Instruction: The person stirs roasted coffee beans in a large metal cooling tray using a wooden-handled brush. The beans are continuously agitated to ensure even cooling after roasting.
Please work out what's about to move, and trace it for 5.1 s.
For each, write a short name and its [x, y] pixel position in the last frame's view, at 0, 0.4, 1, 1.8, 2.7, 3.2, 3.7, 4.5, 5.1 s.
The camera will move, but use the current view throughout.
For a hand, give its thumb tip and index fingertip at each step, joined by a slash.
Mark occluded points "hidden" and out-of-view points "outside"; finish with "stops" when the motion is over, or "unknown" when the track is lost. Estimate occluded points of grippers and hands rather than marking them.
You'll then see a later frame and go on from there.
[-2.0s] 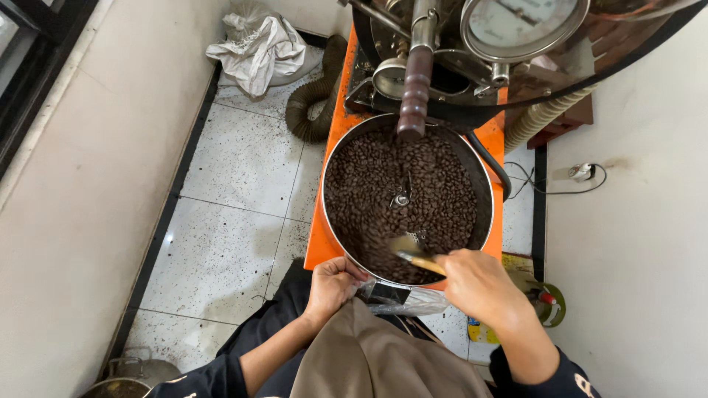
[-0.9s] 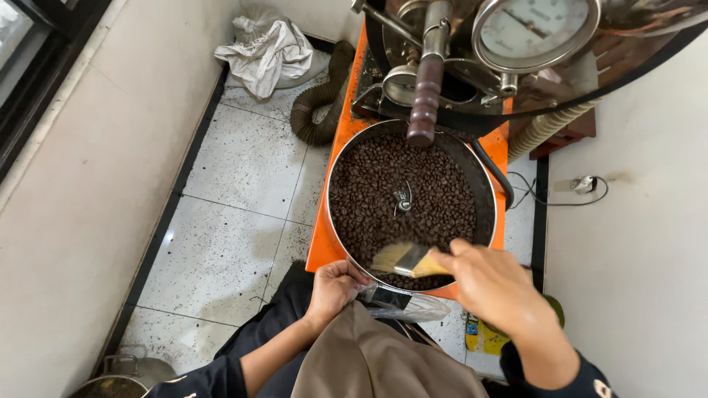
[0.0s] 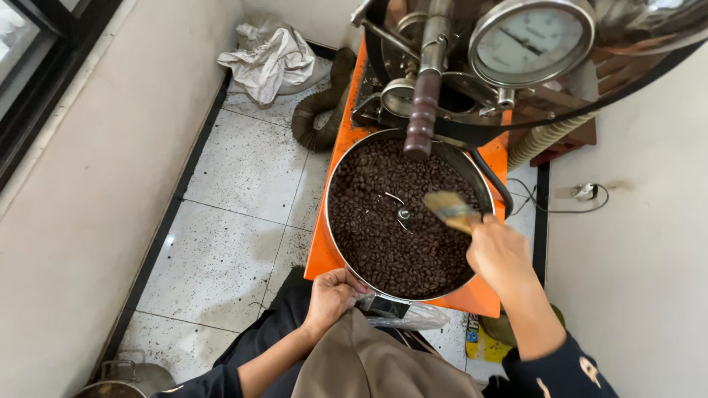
wooden-handled brush: [456, 213] [425, 270] [409, 280] [409, 269] [441, 178] [427, 256] [421, 261] [409, 265] [402, 173]
right hand: [486, 237]/[479, 227] [472, 293]/[452, 282] [450, 290]/[434, 287] [448, 275]/[439, 275] [466, 200]/[459, 185] [467, 277]/[452, 273] [465, 278]/[456, 286] [449, 277]/[445, 283] [441, 201]/[417, 173]

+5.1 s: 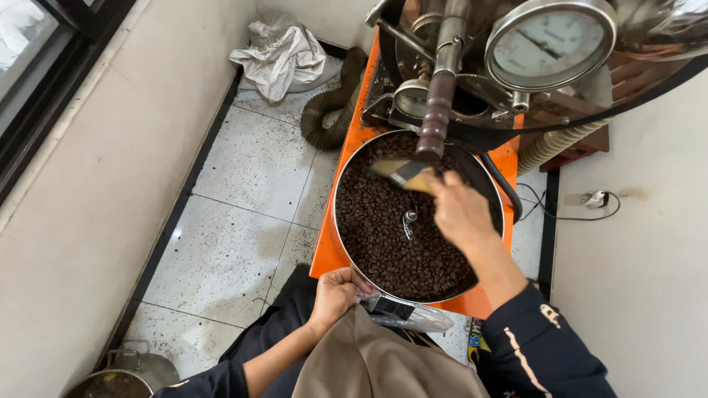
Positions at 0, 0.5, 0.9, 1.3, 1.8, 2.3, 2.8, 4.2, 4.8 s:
wooden-handled brush: [409, 175] [464, 235] [425, 274] [407, 269] [386, 226] [455, 198] [440, 265] [416, 265] [454, 198]
right hand: [448, 205]/[424, 175] [501, 263]/[490, 254] [468, 283]/[463, 289] [449, 286]/[438, 275] [434, 248]/[406, 223] [484, 215]/[477, 213] [481, 281]/[463, 279] [466, 277]/[437, 255] [481, 220]/[468, 213]

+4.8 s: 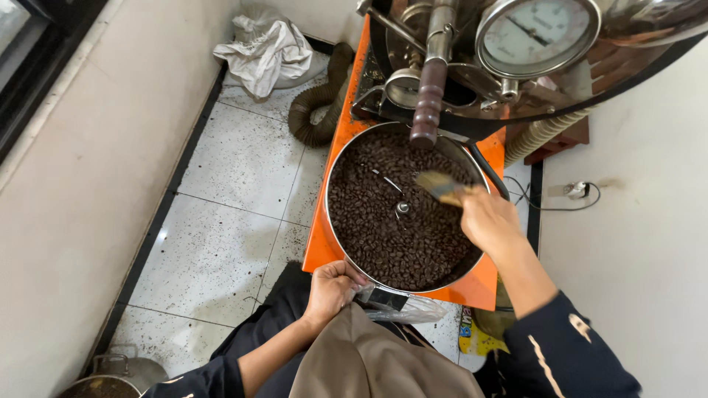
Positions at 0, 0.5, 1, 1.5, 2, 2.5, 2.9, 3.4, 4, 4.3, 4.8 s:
wooden-handled brush: [445, 189] [430, 254] [407, 250] [411, 256] [406, 226] [392, 228] [407, 169] [455, 218] [417, 263] [418, 248] [394, 214]
right hand: [472, 210]/[459, 204] [466, 271]/[450, 261] [442, 264]/[431, 270] [443, 267]/[435, 269] [446, 246]/[433, 237] [443, 238]/[412, 234] [446, 190]/[430, 175] [504, 232]/[491, 245] [451, 275]/[435, 268] [461, 268]/[445, 259] [436, 243]/[416, 229]

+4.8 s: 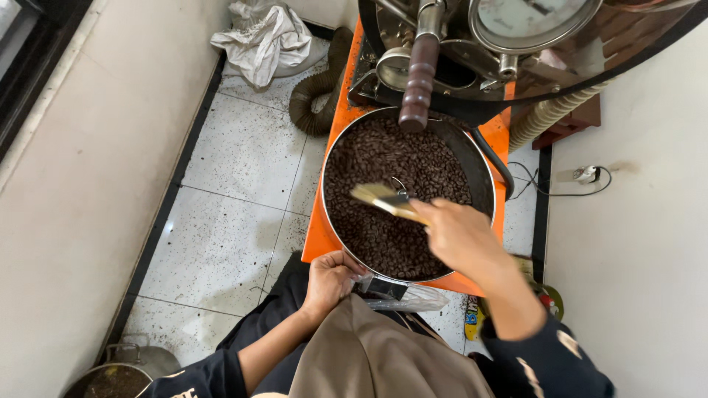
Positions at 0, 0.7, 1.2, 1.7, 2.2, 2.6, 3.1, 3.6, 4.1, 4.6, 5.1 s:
wooden-handled brush: [391, 202] [383, 175] [398, 223] [450, 202] [408, 245] [408, 253] [399, 236] [407, 246] [452, 188] [421, 247] [420, 246]
right hand: [434, 231]/[414, 217] [421, 213]/[402, 191] [457, 228]/[418, 217] [480, 223]/[478, 228] [449, 258]/[439, 261] [446, 261]/[435, 258] [447, 246]/[428, 244] [457, 255]/[427, 245] [479, 213]/[474, 211] [470, 266]/[447, 256] [474, 260]/[448, 251]

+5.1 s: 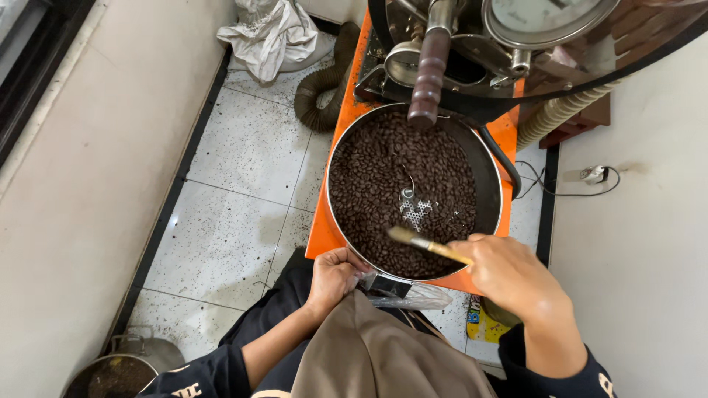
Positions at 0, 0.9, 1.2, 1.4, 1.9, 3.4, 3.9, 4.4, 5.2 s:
wooden-handled brush: [427, 244] [377, 207] [432, 156] [467, 193] [445, 238] [464, 208] [429, 232] [409, 249] [458, 156]
right hand: [482, 259]/[455, 250] [433, 220]/[398, 200] [470, 187]/[447, 164] [506, 222]/[491, 207] [492, 266]/[470, 247] [493, 231]/[488, 223] [476, 261]/[457, 238] [468, 264]/[438, 246] [497, 183]/[481, 161]

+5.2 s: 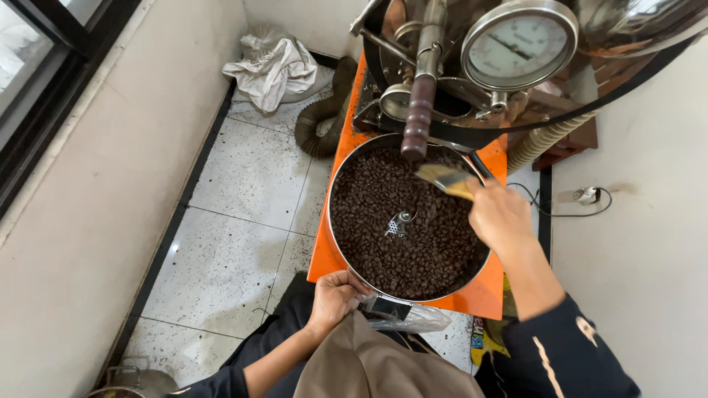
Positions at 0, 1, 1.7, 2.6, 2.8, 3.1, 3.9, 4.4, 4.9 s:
wooden-handled brush: [447, 181] [404, 277] [409, 173] [419, 251] [406, 272] [409, 271] [428, 329] [433, 365] [494, 387]
left hand: [354, 297]/[365, 295] [355, 294]/[365, 291] [354, 298]/[365, 295] [356, 292]/[364, 289] [356, 290]/[366, 288] [356, 290]/[366, 287] [358, 289]/[362, 288] [360, 290]/[361, 284] [360, 298]/[357, 283]
right hand: [485, 205]/[469, 185] [468, 291]/[440, 284] [450, 196]/[426, 167] [464, 275]/[442, 259] [456, 286]/[435, 275] [463, 288]/[434, 275] [436, 337]/[439, 317] [434, 340]/[441, 346] [493, 355]/[481, 334]

